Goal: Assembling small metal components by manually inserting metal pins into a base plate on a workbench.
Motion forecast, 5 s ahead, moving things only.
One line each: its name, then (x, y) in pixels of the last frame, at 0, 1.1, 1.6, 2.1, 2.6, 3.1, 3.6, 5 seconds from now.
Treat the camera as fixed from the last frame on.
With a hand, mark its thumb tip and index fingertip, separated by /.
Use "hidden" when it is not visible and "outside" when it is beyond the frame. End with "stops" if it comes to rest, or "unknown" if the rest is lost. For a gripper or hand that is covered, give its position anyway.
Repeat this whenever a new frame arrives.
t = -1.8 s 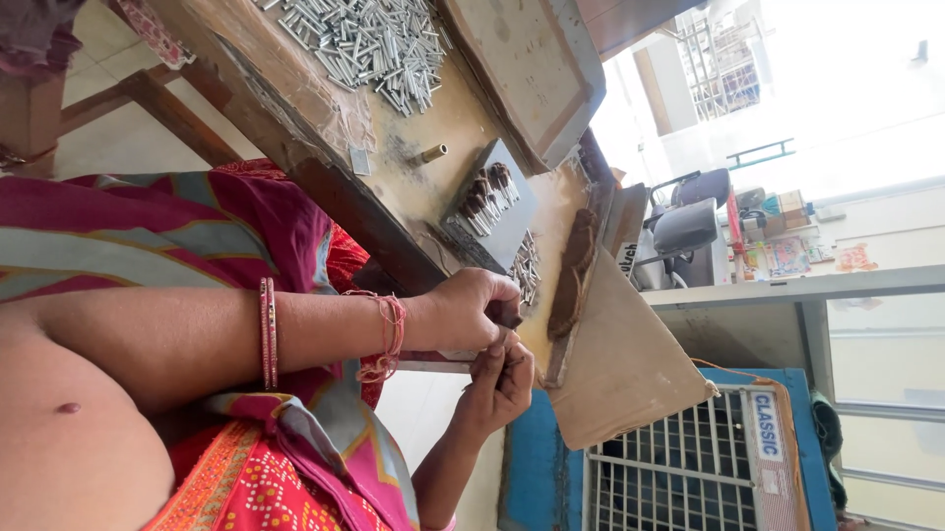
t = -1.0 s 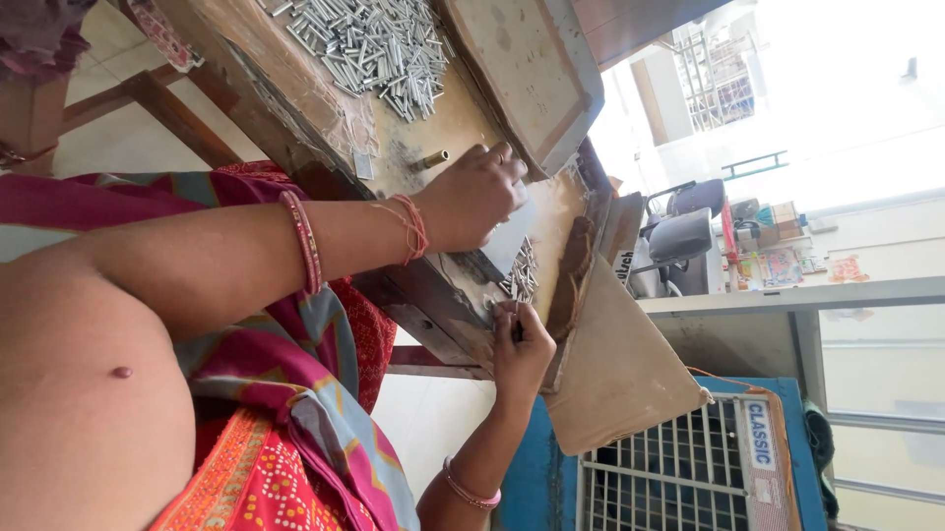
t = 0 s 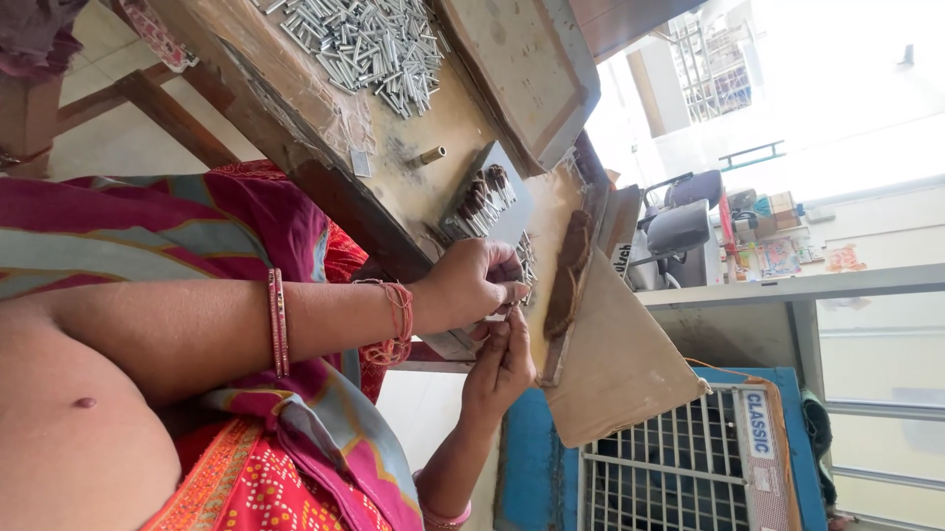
thin dark needle tool: hidden (489, 376) (481, 377) (482, 378) (482, 379) (483, 380) (478, 378) (529, 310)
metal ferrule with brown bristles: (512, 302) (502, 328) (498, 327) (497, 330) (496, 325) (498, 327) (500, 325) (502, 179)
left hand: (526, 289)/(514, 290) (512, 314)/(509, 313) (506, 330)/(505, 315) (510, 325)/(504, 312) (509, 327)/(505, 320) (511, 329)/(505, 317) (504, 335)/(503, 321) (489, 236)/(511, 228)
right hand: (504, 325)/(508, 304) (500, 342)/(498, 350) (492, 339)/(491, 343) (496, 347)/(490, 350) (489, 345)/(483, 342) (498, 348)/(490, 347) (495, 348)/(493, 340) (523, 294)/(523, 295)

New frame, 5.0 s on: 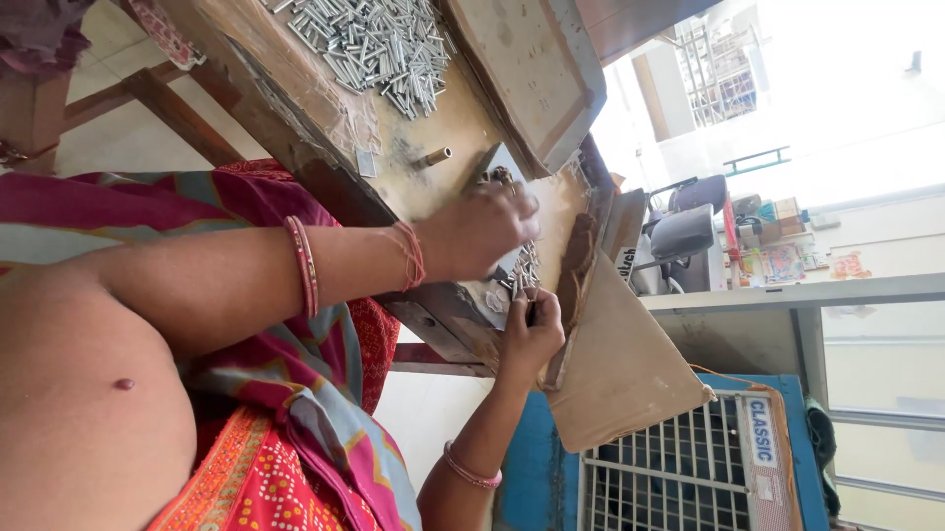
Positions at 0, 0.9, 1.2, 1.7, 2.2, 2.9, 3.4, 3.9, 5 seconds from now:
thin dark needle tool: (532, 311) hidden hidden hidden (512, 356) (500, 368) (497, 372) (499, 376) (531, 316)
metal ferrule with brown bristles: hidden (531, 300) (525, 301) (518, 324) (516, 326) (513, 327) (502, 331) (505, 332) hidden
left hand: (492, 237)/(514, 229) (542, 284)/(538, 281) (531, 298)/(533, 286) (514, 321)/(520, 308) (525, 310)/(523, 302) (515, 331)/(518, 319) (510, 337)/(506, 327) (510, 334)/(513, 324) (514, 256)/(536, 244)
right hand: (526, 295)/(526, 296) (525, 321)/(534, 299) (518, 324)/(532, 300) (515, 331)/(513, 332) (516, 336)/(510, 341) (510, 342)/(498, 345) (507, 345)/(496, 347) (503, 351)/(498, 352) (524, 302)/(525, 303)

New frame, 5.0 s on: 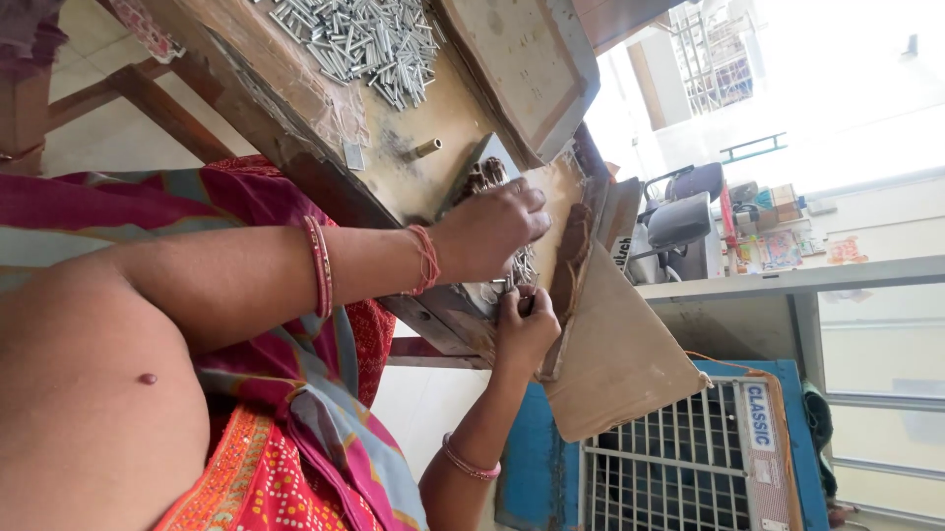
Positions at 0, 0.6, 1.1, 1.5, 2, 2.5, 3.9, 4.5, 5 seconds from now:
thin dark needle tool: (526, 304) hidden hidden hidden hidden (537, 348) (520, 332) (526, 323) hidden
metal ferrule with brown bristles: (511, 283) (542, 289) (537, 280) (530, 275) (525, 279) (532, 313) (482, 182) hidden hidden
left hand: (508, 243)/(529, 231) (539, 272)/(539, 257) (546, 272)/(535, 270) (544, 259)/(535, 258) (548, 274)/(531, 267) (539, 303)/(538, 300) (473, 264)/(493, 247) (489, 274)/(524, 250) (525, 285)/(519, 276)
right hand: (519, 291)/(520, 292) (553, 294)/(544, 280) (536, 291)/(525, 280) (527, 300)/(529, 281) (512, 313)/(513, 291) (532, 326)/(530, 331) (517, 308)/(513, 309) (511, 305)/(515, 303) (509, 307)/(505, 295)

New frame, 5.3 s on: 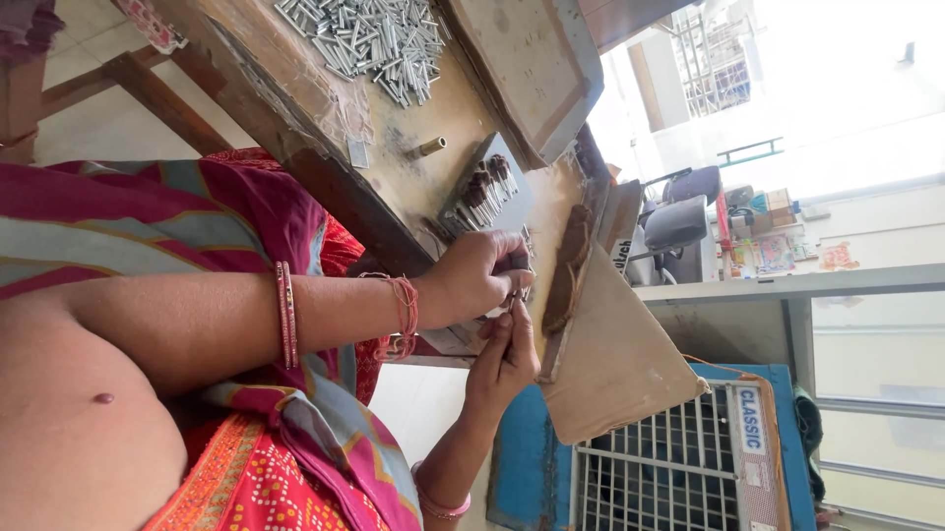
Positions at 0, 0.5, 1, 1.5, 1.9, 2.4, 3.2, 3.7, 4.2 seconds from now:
thin dark needle tool: hidden hidden (506, 358) (505, 359) (505, 359) (499, 361) (531, 343) (522, 326) hidden
metal ferrule with brown bristles: (518, 291) (508, 299) (503, 322) (508, 315) (505, 316) (498, 317) hidden hidden hidden
metal ferrule with brown bristles: hidden hidden hidden hidden hidden hidden hidden (513, 301) (529, 288)
left hand: (529, 278)/(522, 269) (512, 297)/(516, 280) (507, 310)/(514, 303) (512, 321)/(510, 306) (506, 325)/(512, 311) (504, 326)/(506, 312) (480, 288)/(482, 283) (473, 218)/(511, 186) (542, 271)/(536, 272)
right hand: (507, 318)/(513, 296) (496, 326)/(513, 297) (507, 331)/(501, 338) (507, 331)/(504, 338) (506, 337)/(500, 336) (498, 333)/(497, 333) (534, 322)/(520, 327) (515, 309)/(515, 312) (532, 306)/(532, 286)

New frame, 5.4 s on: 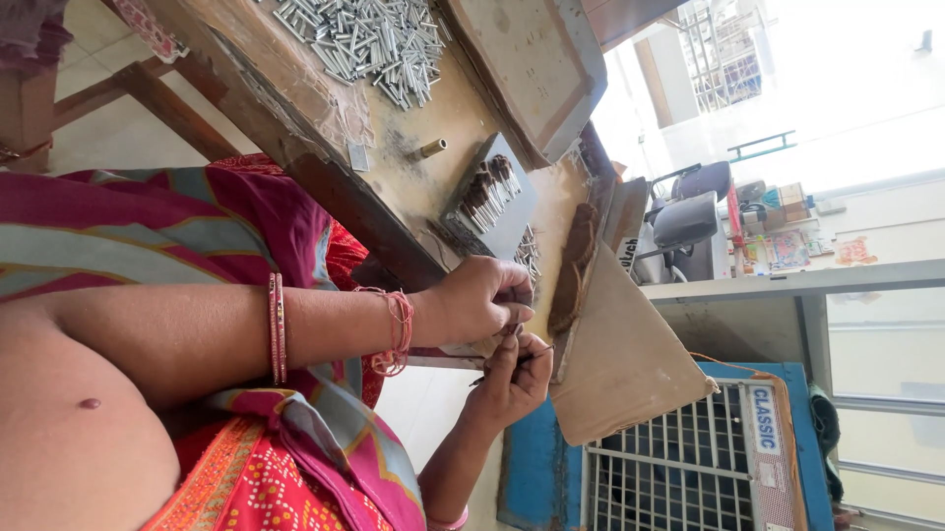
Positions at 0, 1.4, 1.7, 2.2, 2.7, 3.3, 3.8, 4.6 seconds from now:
thin dark needle tool: (514, 364) (541, 296) (529, 307) hidden hidden (526, 365) (511, 369) (531, 344)
metal ferrule with brown bristles: (517, 323) (530, 189) hidden hidden hidden hidden hidden hidden
metal ferrule with brown bristles: hidden hidden (526, 289) (546, 277) (537, 279) (524, 326) (514, 337) hidden
left hand: (526, 318)/(522, 309) (504, 210)/(525, 199) (485, 189)/(504, 168) (558, 266)/(550, 259) (548, 277)/(541, 267) (531, 321)/(530, 313) (526, 331)/(525, 319) (499, 309)/(498, 296)
right hand: (515, 338)/(514, 344) (533, 282)/(547, 273) (525, 293)/(528, 289) (540, 281)/(543, 281) (532, 301)/(548, 276) (522, 337)/(523, 342) (511, 348)/(506, 347) (531, 319)/(516, 327)

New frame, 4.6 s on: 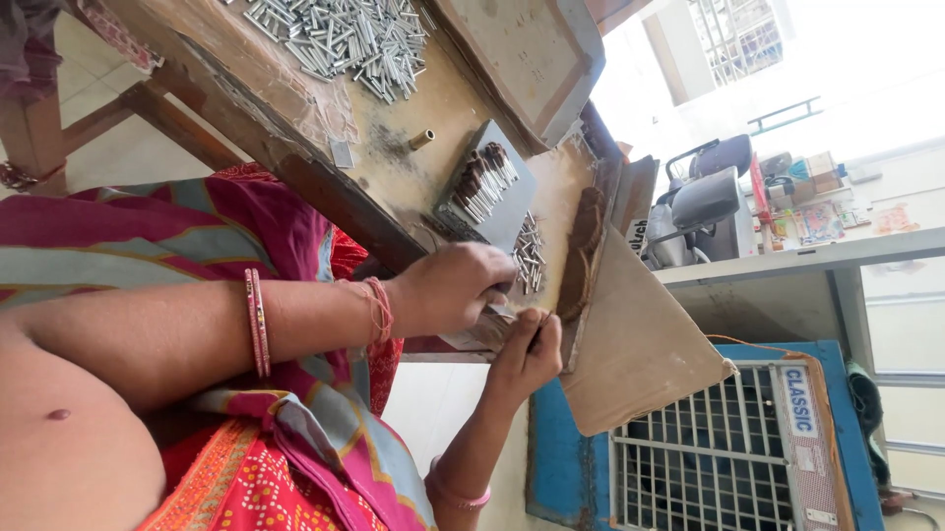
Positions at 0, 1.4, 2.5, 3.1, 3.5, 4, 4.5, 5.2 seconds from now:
thin dark needle tool: (534, 336) (568, 307) hidden hidden (525, 366) (524, 371) (518, 374) (511, 370)
metal ferrule with brown bristles: hidden (565, 294) (534, 305) (518, 319) (524, 328) (525, 327) (519, 328) (513, 325)
left hand: (499, 302)/(498, 289) (535, 294)/(539, 289) (547, 290)/(540, 288) (529, 310)/(523, 300) (528, 321)/(530, 310) (526, 336)/(524, 323) (526, 333)/(525, 318) (518, 337)/(516, 321)
right hand: (535, 310)/(521, 319) (555, 296)/(549, 295) (528, 331)/(542, 303) (512, 340)/(525, 315) (522, 340)/(521, 347) (523, 343)/(521, 351) (517, 350)/(512, 353) (514, 348)/(507, 350)

